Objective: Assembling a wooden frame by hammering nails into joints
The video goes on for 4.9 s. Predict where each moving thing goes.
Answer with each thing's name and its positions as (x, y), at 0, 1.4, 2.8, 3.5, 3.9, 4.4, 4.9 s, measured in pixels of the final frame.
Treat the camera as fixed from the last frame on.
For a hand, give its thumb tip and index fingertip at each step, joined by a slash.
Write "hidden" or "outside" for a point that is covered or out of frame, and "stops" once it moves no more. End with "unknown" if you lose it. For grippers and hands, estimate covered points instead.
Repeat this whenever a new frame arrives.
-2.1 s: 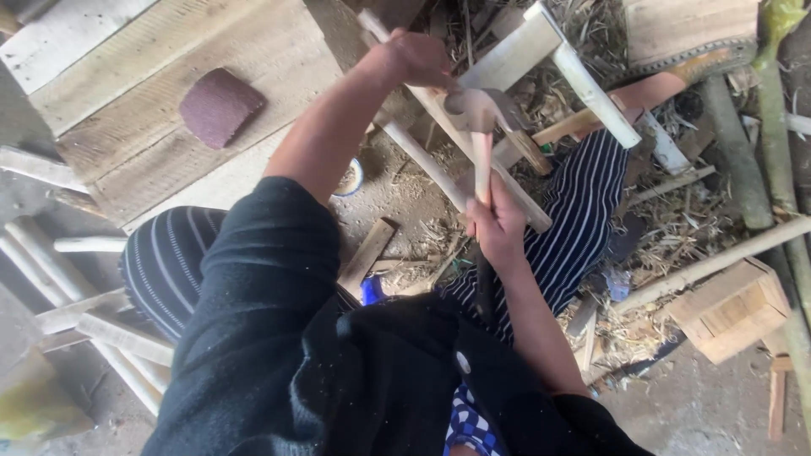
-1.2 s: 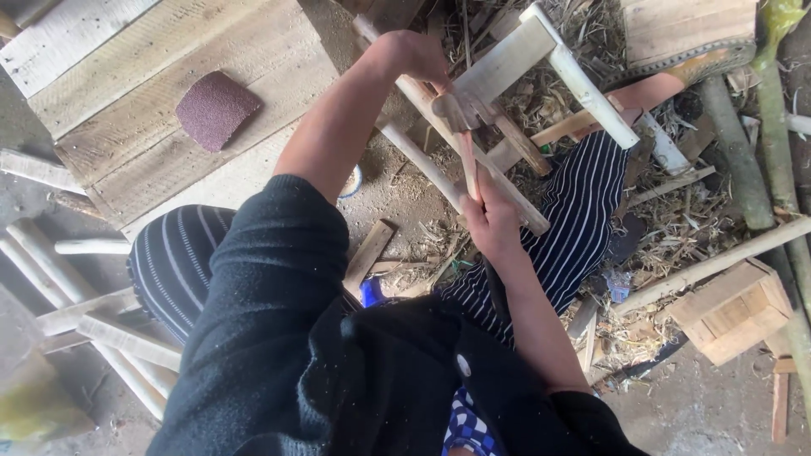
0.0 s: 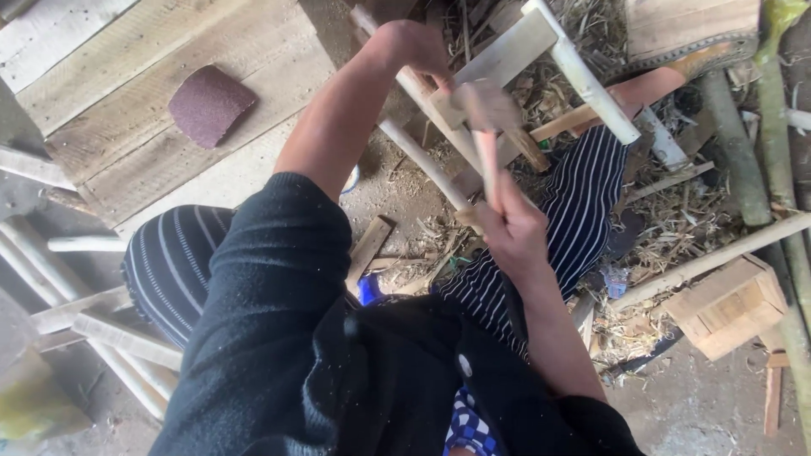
claw hammer with black grip: (495, 196) (438, 254) (458, 267) (458, 267) (458, 267) (458, 267) (447, 279)
wooden stool frame: (507, 114) (500, 127) (479, 134) (482, 137) stops
left hand: (454, 93)/(441, 76) (456, 108)/(424, 97) (408, 101)/(401, 101) (392, 103)/(403, 106) (459, 140)/(450, 122) (432, 97)/(432, 90) (402, 155)/(413, 149)
right hand: (478, 201)/(493, 159) (431, 255)/(422, 224) (572, 151)/(591, 136) (560, 155)/(591, 134) (516, 173)/(522, 176) (509, 159)/(516, 159) (429, 275)/(438, 273)

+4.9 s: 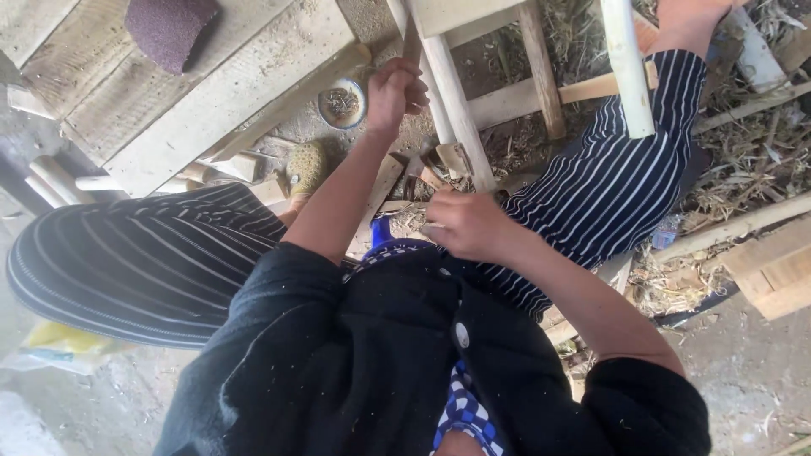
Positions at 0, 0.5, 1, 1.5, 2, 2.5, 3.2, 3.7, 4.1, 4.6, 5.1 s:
claw hammer with black grip: (459, 225) (464, 206) (596, 243) (636, 226) hidden hidden hidden hidden hidden hidden hidden
wooden stool frame: (520, 63) (520, 63) (520, 63) (520, 63) (520, 63) (518, 33) (500, 97) (487, 73) (503, 71) (491, 68) (487, 69)
flat wooden slat: (412, 44) (374, 35) (360, 75) (391, 132) (390, 31) outside outside outside (450, 1) outside outside
left hand: (408, 80)/(420, 72) (397, 62)/(416, 79) (383, 101)/(401, 108) (431, 224)/(430, 208) (439, 136)/(440, 127) (472, 83)/(472, 74) (430, 105)/(430, 111) (423, 38)/(425, 52) (435, 58)/(440, 65) (421, 55)/(428, 58) (423, 57)/(427, 58)
right hand: (430, 221)/(443, 220) (468, 227)/(452, 207) (592, 313)/(609, 260) (613, 242)/(644, 232) (715, 127)/(750, 118) (603, 86)/(626, 68) (534, 186)/(558, 173) (514, 152)/(536, 157) (537, 161)/(556, 164) (524, 149)/(546, 150) (580, 67)/(618, 35)

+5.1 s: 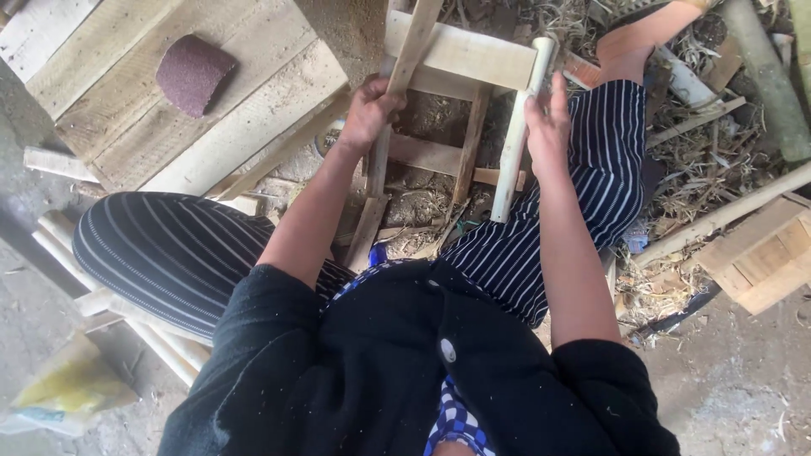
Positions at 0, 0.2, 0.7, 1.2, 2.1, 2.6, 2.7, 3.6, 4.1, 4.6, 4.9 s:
wooden stool frame: (456, 108) (453, 105) (455, 97) (459, 90) (460, 89) (460, 85) (462, 85) (462, 83) (462, 85) (459, 96) (457, 95)
flat wooden slat: (412, 48) (423, 41) (500, 20) (486, 20) (486, 14) (491, 8) (493, 7) (502, 7) (502, 10) (483, 93) (449, 137)
left hand: (402, 101)/(405, 101) (394, 85)/(385, 64) (502, 67)/(504, 60) (498, 63)/(499, 56) (503, 58)/(505, 49) (510, 53)/(511, 44) (509, 53)/(510, 43) (511, 57)/(517, 50) (513, 61)/(520, 54) (484, 122)/(491, 114) (448, 183)/(440, 173)
right hand: (530, 100)/(558, 75) (522, 93)/(555, 65) (523, 90)/(544, 65) (518, 87)/(529, 67) (522, 86)/(541, 65) (525, 84)/(539, 67) (529, 75)/(542, 63) (545, 50)/(547, 36) (543, 49)/(543, 36) (539, 49)/(539, 37) (535, 47)/(538, 33)

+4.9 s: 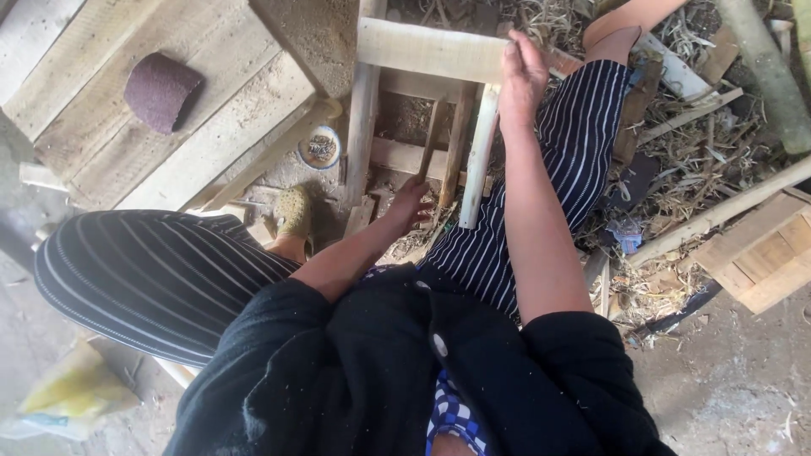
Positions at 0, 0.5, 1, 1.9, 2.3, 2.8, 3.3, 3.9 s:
wooden stool frame: (424, 101) (424, 103) (425, 102) (422, 104) (420, 103) (428, 116) stops
left hand: (430, 187)/(423, 177) (480, 111)/(473, 98) (508, 84)/(505, 43) (509, 83)/(505, 46) (491, 92)/(486, 63) (308, 157)/(315, 173) (309, 166)/(317, 159) (312, 161)/(322, 165)

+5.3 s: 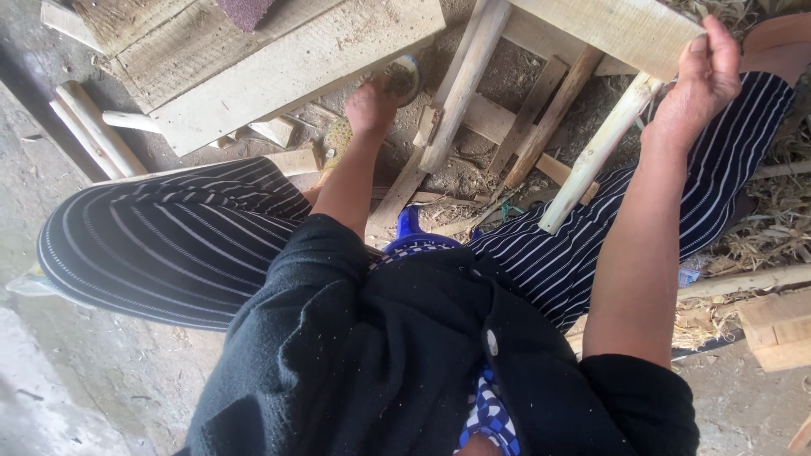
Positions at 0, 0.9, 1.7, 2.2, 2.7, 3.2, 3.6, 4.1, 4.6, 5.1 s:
left hand: (375, 95)/(386, 96) (381, 89)/(387, 95) (376, 85)/(384, 95) (375, 95)/(383, 106) (379, 92)/(375, 101) (383, 84)/(402, 72) (383, 88)/(387, 96) (392, 74)/(416, 79) (394, 71)/(400, 88) (408, 79)/(402, 82)

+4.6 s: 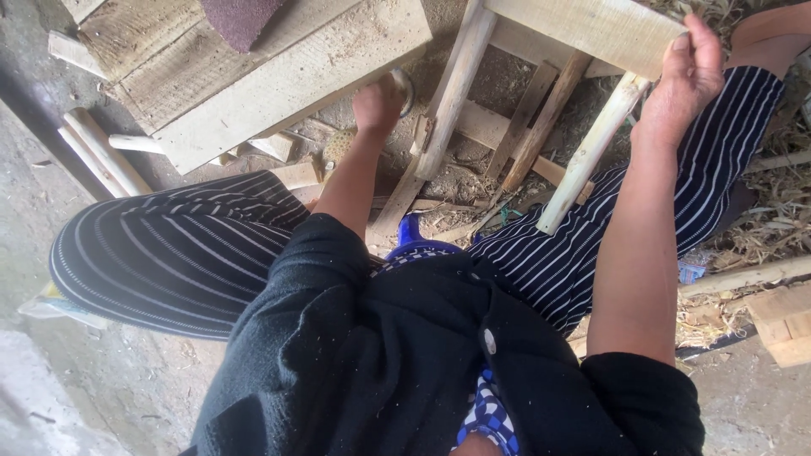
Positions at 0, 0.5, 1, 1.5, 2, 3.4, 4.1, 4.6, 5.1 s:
left hand: (386, 81)/(392, 97) (399, 88)/(394, 91) (394, 90)/(389, 92) (386, 84)/(384, 87) (392, 88)/(392, 87) (401, 87)/(402, 83) (396, 88)/(394, 80) (392, 86)/(388, 79) (385, 91)/(391, 82)

